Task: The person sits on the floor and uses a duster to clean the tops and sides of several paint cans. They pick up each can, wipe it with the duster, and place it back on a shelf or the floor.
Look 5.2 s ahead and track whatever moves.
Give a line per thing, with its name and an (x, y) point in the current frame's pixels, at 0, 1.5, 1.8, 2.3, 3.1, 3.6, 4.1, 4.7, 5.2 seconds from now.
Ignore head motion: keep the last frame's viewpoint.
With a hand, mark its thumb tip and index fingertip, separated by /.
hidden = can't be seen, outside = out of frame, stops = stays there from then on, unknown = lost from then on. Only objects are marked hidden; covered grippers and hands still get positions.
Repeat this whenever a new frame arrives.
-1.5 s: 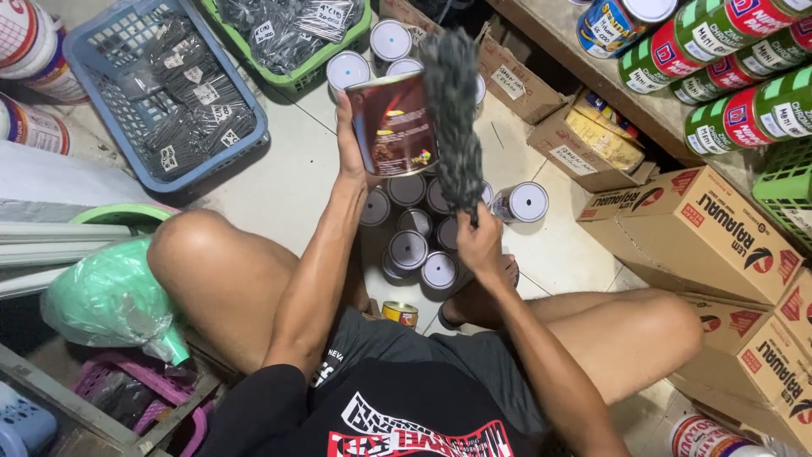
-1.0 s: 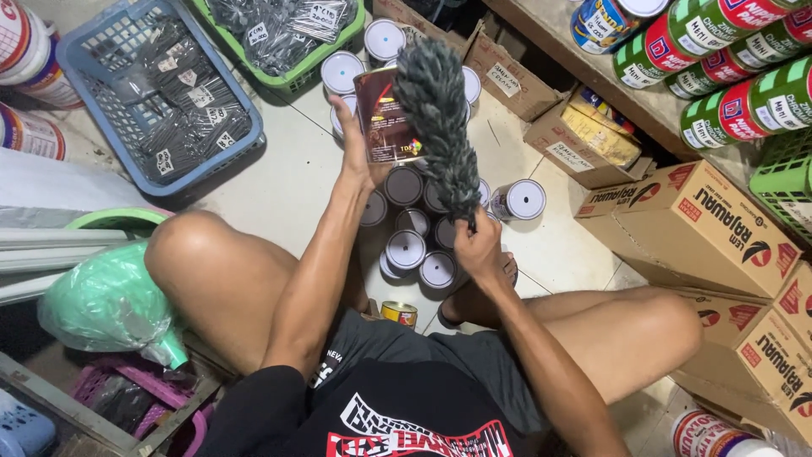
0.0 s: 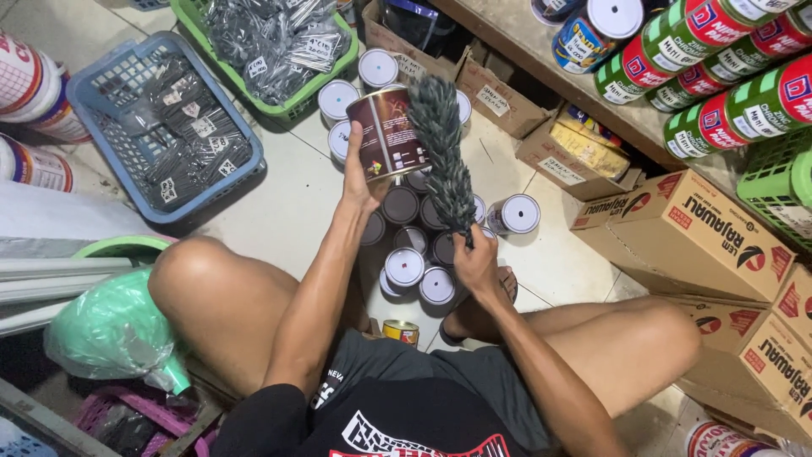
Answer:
brown Ligate paint can: (388, 132) (384, 134) (370, 131) (377, 137) (393, 136) (384, 144) (403, 139) (457, 183) (485, 137)
grey fluffy duster: (444, 155) (444, 161) (429, 168) (432, 173) (465, 152) (441, 165) (421, 223) (417, 237) (417, 237)
left hand: (356, 120)/(388, 124) (361, 123)/(382, 124) (353, 118)/(377, 116) (369, 127)/(375, 124) (380, 124)/(381, 109) (379, 130)/(386, 117) (412, 165)/(378, 97) (435, 154)/(431, 148) (462, 101)/(477, 105)
right hand: (457, 236)/(457, 243) (458, 235)/(457, 238) (451, 245)/(454, 248) (454, 247)/(455, 248) (477, 226)/(477, 237) (456, 238)/(458, 246) (444, 254)/(447, 233) (508, 170)/(484, 157) (523, 118)/(502, 106)

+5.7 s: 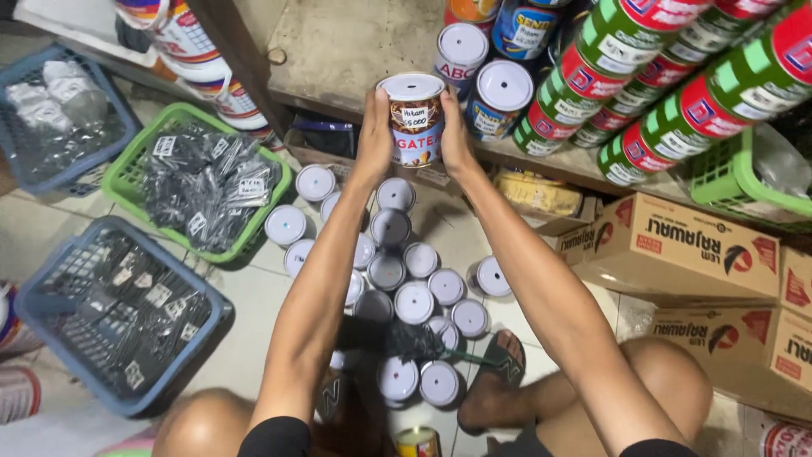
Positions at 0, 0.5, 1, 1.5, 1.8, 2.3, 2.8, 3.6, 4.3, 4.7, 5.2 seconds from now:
brown Ligate paint can: (414, 121) (396, 66) (396, 68) (406, 44) (414, 34) (400, 63) hidden hidden hidden hidden hidden
grey fluffy duster: (403, 340) (403, 340) (403, 340) (403, 340) (403, 340) (403, 340) (379, 330) (419, 277) (399, 298) (389, 301) (418, 362)
blue Sendai paint can: (299, 259) (299, 259) (299, 259) (299, 259) (299, 259) (299, 259) (299, 259) (299, 259) (304, 249) (283, 265) (294, 319)
left hand: (377, 92)/(379, 80) (365, 45)/(379, 30) (379, 82)/(369, 67) (399, 63)/(379, 40) (409, 51)/(387, 28) (367, 138)/(353, 123) (327, 299)/(315, 290) (360, 329)/(331, 310) (328, 254)/(281, 238) (305, 266)/(254, 253) (250, 326)/(225, 269)
right hand: (446, 93)/(435, 73) (425, 62)/(417, 32) (420, 96)/(430, 82) (413, 77)/(434, 59) (419, 68)/(441, 51) (391, 137)/(403, 112) (385, 302)/(379, 287) (455, 305)/(450, 284) (437, 326)/(431, 307) (416, 313)/(421, 290) (366, 308)/(344, 281)

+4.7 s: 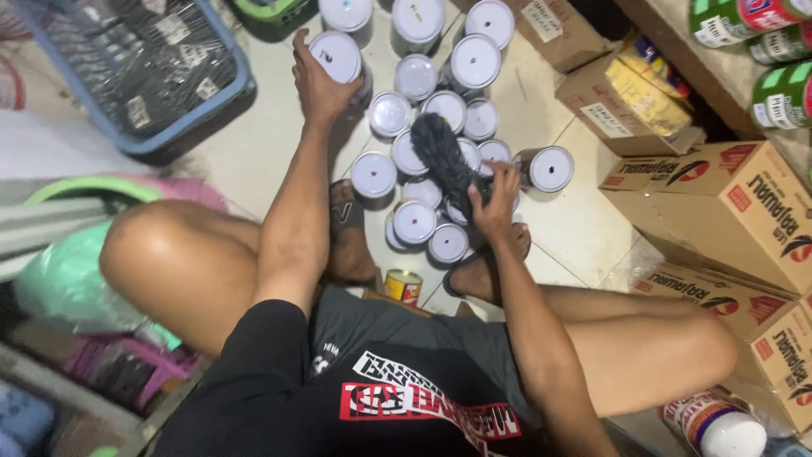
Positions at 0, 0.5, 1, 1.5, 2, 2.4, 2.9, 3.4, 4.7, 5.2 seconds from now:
grey fluffy duster: (448, 160) (473, 235) (473, 235) (473, 235) (452, 177) (516, 146) (485, 150) (413, 163) (441, 143) (453, 130)
blue Sendai paint can: (337, 66) (369, 132) (378, 163) (383, 163) (376, 144) (406, 132) (401, 149) (368, 141) (367, 143) (377, 154)
left hand: (360, 79)/(306, 33) (321, 117)/(296, 28) (348, 137)/(340, 127) (343, 139)/(392, 124) (330, 123)/(382, 110) (364, 116)/(405, 101) (359, 122)/(417, 119) (324, 124)/(369, 113) (307, 115)/(353, 111) (322, 118)/(368, 118)
right hand: (472, 185)/(482, 163) (448, 155)/(421, 114) (423, 171)/(415, 136) (406, 191)/(427, 138) (461, 229)/(494, 203) (531, 227)/(536, 219) (518, 242)/(510, 247) (471, 238)/(471, 207) (468, 228)/(467, 231) (475, 228)/(473, 234)

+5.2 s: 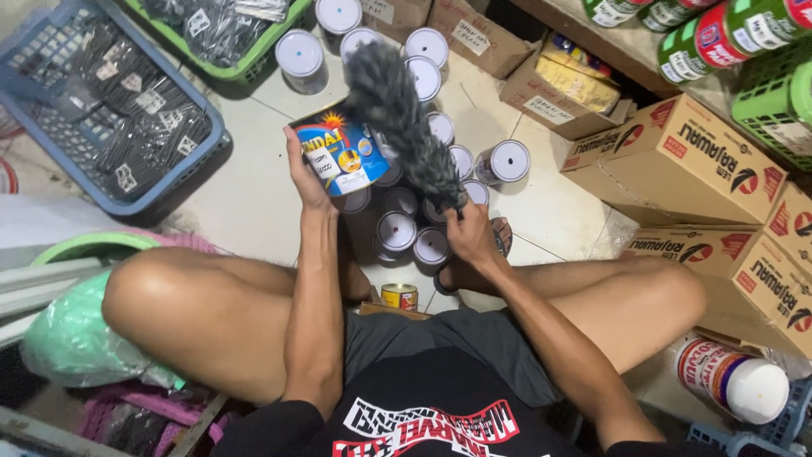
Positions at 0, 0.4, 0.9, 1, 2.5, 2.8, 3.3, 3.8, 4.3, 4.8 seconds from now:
grey fluffy duster: (409, 127) (408, 122) (396, 139) (400, 137) (412, 135) (390, 154) (399, 144) (403, 139) (406, 137) (407, 131)
left hand: (287, 125)/(328, 122) (279, 127)/(326, 112) (287, 132)/(320, 119) (287, 129)/(321, 115) (288, 132)/(321, 117) (307, 136)/(335, 118) (296, 138)/(323, 118) (292, 133)/(323, 116) stops
right hand: (448, 209)/(447, 216) (445, 206)/(442, 214) (436, 219)/(431, 225) (432, 216)/(424, 223) (439, 206)/(445, 221) (435, 233)/(437, 237) (437, 217)/(434, 224) (438, 211)/(440, 226) stops

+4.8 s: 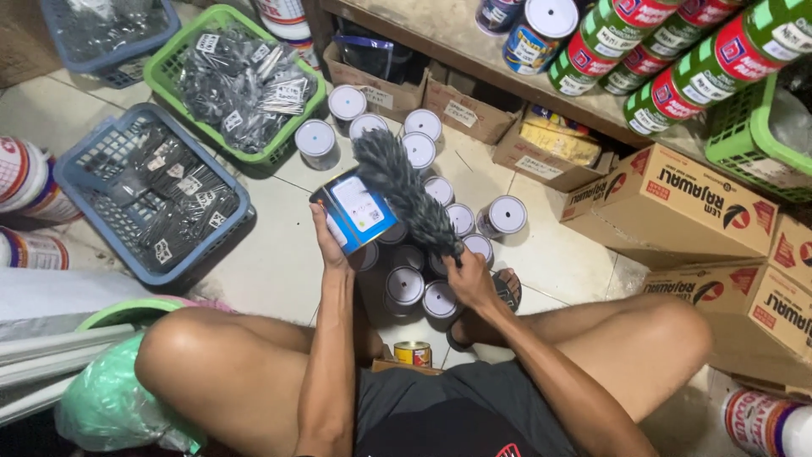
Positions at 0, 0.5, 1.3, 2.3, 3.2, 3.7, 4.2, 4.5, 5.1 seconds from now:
grey fluffy duster: (409, 193) (414, 193) (403, 199) (413, 195) (403, 193) (392, 162) (400, 151) (404, 161) (424, 162)
blue Sendai paint can: (354, 211) (358, 213) (352, 210) (357, 209) (346, 200) (321, 166) (344, 162) (355, 167) (370, 168)
left hand: (311, 196)/(342, 185) (316, 193)/(344, 189) (321, 199)/(344, 188) (322, 197)/(347, 187) (315, 193)/(340, 180) (276, 155)/(307, 146) (303, 153)/(334, 144) (315, 156)/(348, 151) (332, 153)/(365, 149)
right hand: (447, 262)/(446, 271) (446, 259)/(446, 267) (441, 261)/(443, 270) (450, 252)/(454, 260) (443, 257)/(445, 267) (438, 225)/(444, 237) (445, 202)/(453, 219) (454, 214)/(461, 231) (459, 222)/(463, 238)

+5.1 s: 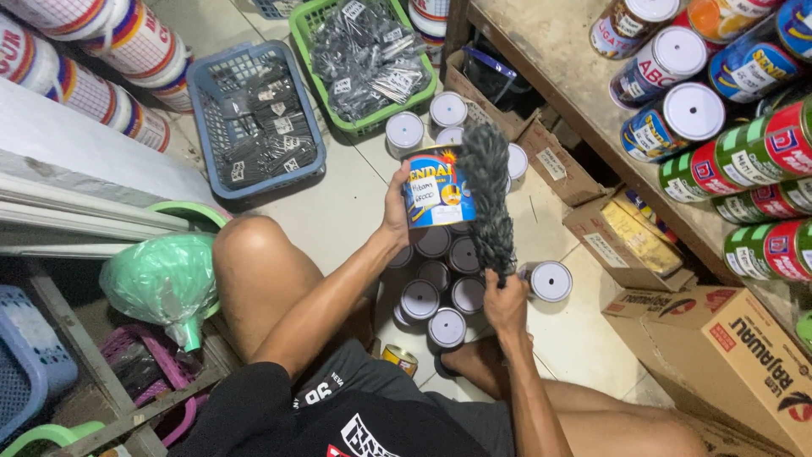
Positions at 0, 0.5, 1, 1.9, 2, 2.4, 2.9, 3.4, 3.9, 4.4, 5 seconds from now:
grey fluffy duster: (490, 201) (489, 203) (449, 211) (514, 190) (537, 171) (503, 183) (482, 191) (485, 192) (448, 204) (463, 192) (509, 194)
blue Sendai paint can: (436, 187) (435, 180) (438, 133) (452, 137) (455, 149) (432, 165) (429, 161) (437, 163) (448, 154) (446, 157) (443, 159)
left hand: (408, 159)/(440, 167) (401, 157)/(438, 164) (390, 128)/(446, 128) (479, 188)/(430, 102) (472, 195)/(426, 109) (447, 199)/(411, 129) (448, 191)/(411, 126) (456, 195)/(423, 129) (449, 168)/(422, 121) (460, 196)/(418, 127) (461, 194)/(424, 124)
right hand: (496, 270)/(493, 286) (493, 273)/(489, 288) (482, 279)/(482, 276) (511, 271)/(514, 277) (528, 263)/(520, 276) (512, 267)/(505, 283) (491, 279)/(496, 272) (495, 278)/(498, 272) (474, 286)/(478, 279) (508, 284)/(511, 257) (538, 289)/(540, 269)

